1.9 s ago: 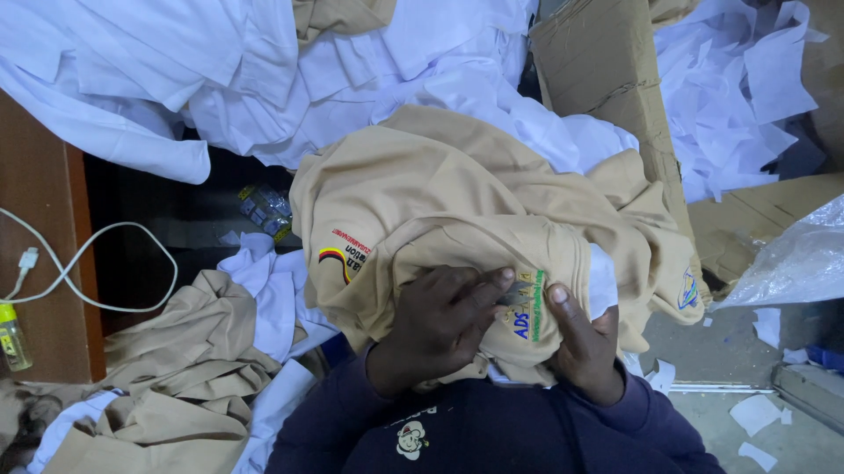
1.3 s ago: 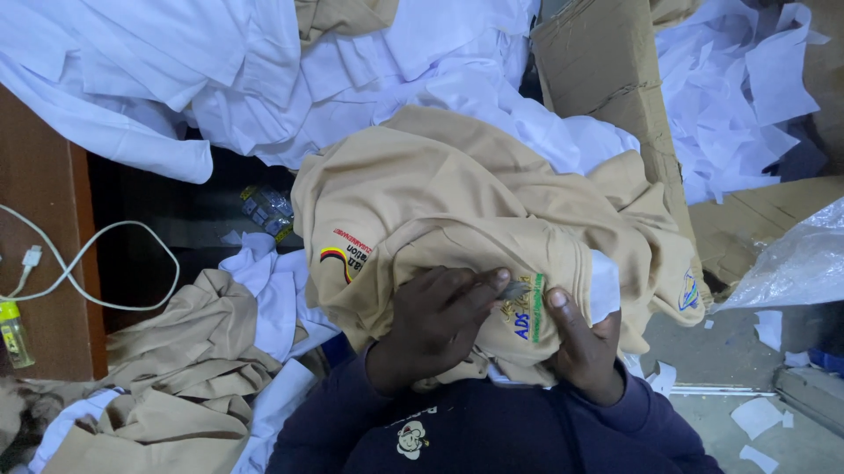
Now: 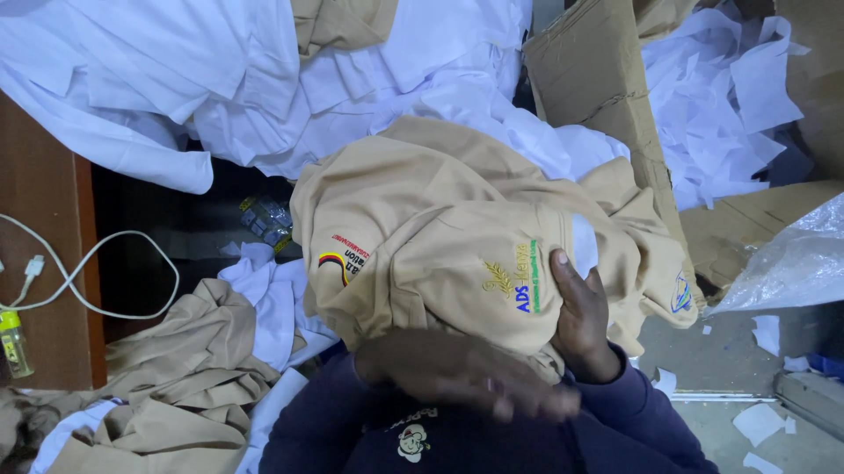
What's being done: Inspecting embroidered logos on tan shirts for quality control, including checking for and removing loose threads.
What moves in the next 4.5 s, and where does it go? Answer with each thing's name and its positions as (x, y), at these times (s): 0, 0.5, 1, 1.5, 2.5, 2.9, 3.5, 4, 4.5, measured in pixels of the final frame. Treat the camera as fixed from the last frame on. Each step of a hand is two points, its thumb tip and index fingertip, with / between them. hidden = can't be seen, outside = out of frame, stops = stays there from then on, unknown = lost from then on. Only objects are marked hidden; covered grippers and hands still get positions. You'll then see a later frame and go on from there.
tan polo shirt with embroidered logos: (481, 257) (484, 256) (462, 271) (466, 269) (473, 275) (476, 271) (478, 257) stops
small metal thread snips: (453, 250) (413, 239) hidden hidden hidden (468, 299) (462, 281) (474, 270) (468, 275)
left hand: (505, 348)/(543, 331) (398, 252)/(410, 212) (499, 397)/(537, 354) (508, 410)/(548, 400) (454, 379)/(497, 366) (466, 312)/(466, 258) (465, 289)/(471, 254) (474, 288)/(478, 261) (457, 282)/(471, 262)
right hand: (548, 272)/(555, 243) (574, 274)/(584, 244) (631, 274)/(635, 283) (441, 262)/(471, 242) (562, 329)/(538, 303) (510, 309)/(496, 285) (514, 301)/(508, 255) (515, 303)/(505, 263) (509, 304)/(505, 267)

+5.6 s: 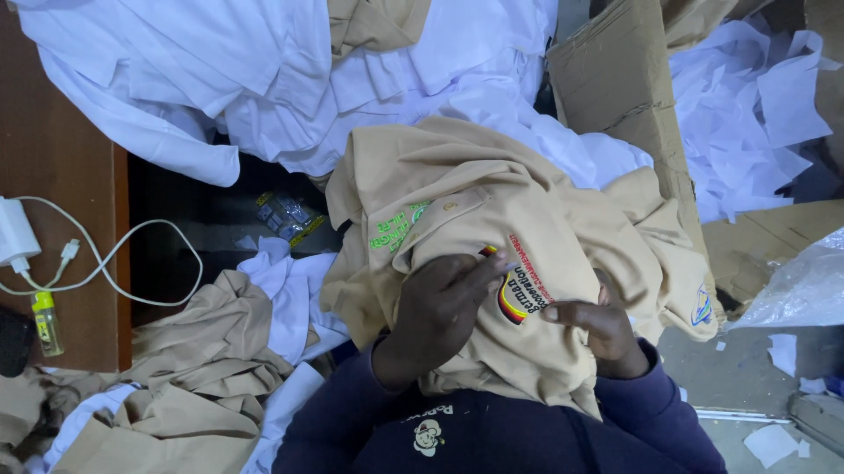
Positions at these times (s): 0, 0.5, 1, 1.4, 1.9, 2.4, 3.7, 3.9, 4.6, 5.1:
small metal thread snips: (504, 271) (516, 301) (524, 304) (525, 303) (528, 301) hidden (511, 321) (510, 326) (506, 332) (502, 330)
left hand: (490, 281)/(509, 258) (514, 312)/(515, 277) (521, 315)/(521, 282) (520, 316)/(521, 280) (524, 309)/(525, 281) (514, 305)/(529, 278) (507, 340)/(512, 308) (504, 342)/(508, 317) stops
right hand: (535, 312)/(538, 279) (559, 287)/(536, 264) (559, 284)/(535, 267) (560, 283)/(535, 268) (554, 286)/(531, 263) (555, 267)/(554, 288) (565, 273)/(540, 255) (571, 268)/(540, 253) (538, 288)/(523, 260) (542, 286)/(523, 260)

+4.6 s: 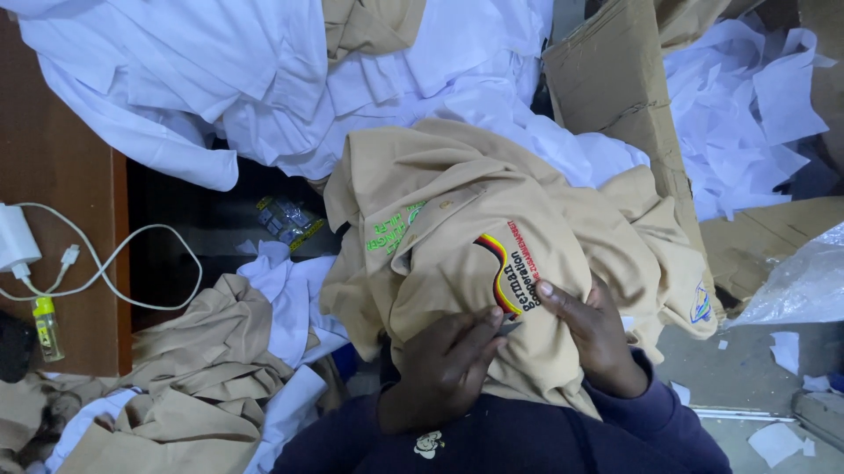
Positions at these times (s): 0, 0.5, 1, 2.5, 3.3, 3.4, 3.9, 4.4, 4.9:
left hand: (500, 338)/(500, 312) (504, 336)/(502, 312) (508, 341)/(504, 315) (508, 345)/(514, 313) (504, 333)/(514, 307) (499, 340)/(518, 309) (542, 436)/(559, 383) (482, 330)/(509, 292) (509, 344)/(536, 299)
right hand: (537, 284)/(522, 256) (542, 282)/(522, 257) (537, 293)/(528, 260) (538, 299)/(532, 265) (539, 295)/(535, 260) (543, 294)/(537, 259) (567, 283)/(540, 255) (570, 278)/(547, 256) (650, 234)/(665, 199)

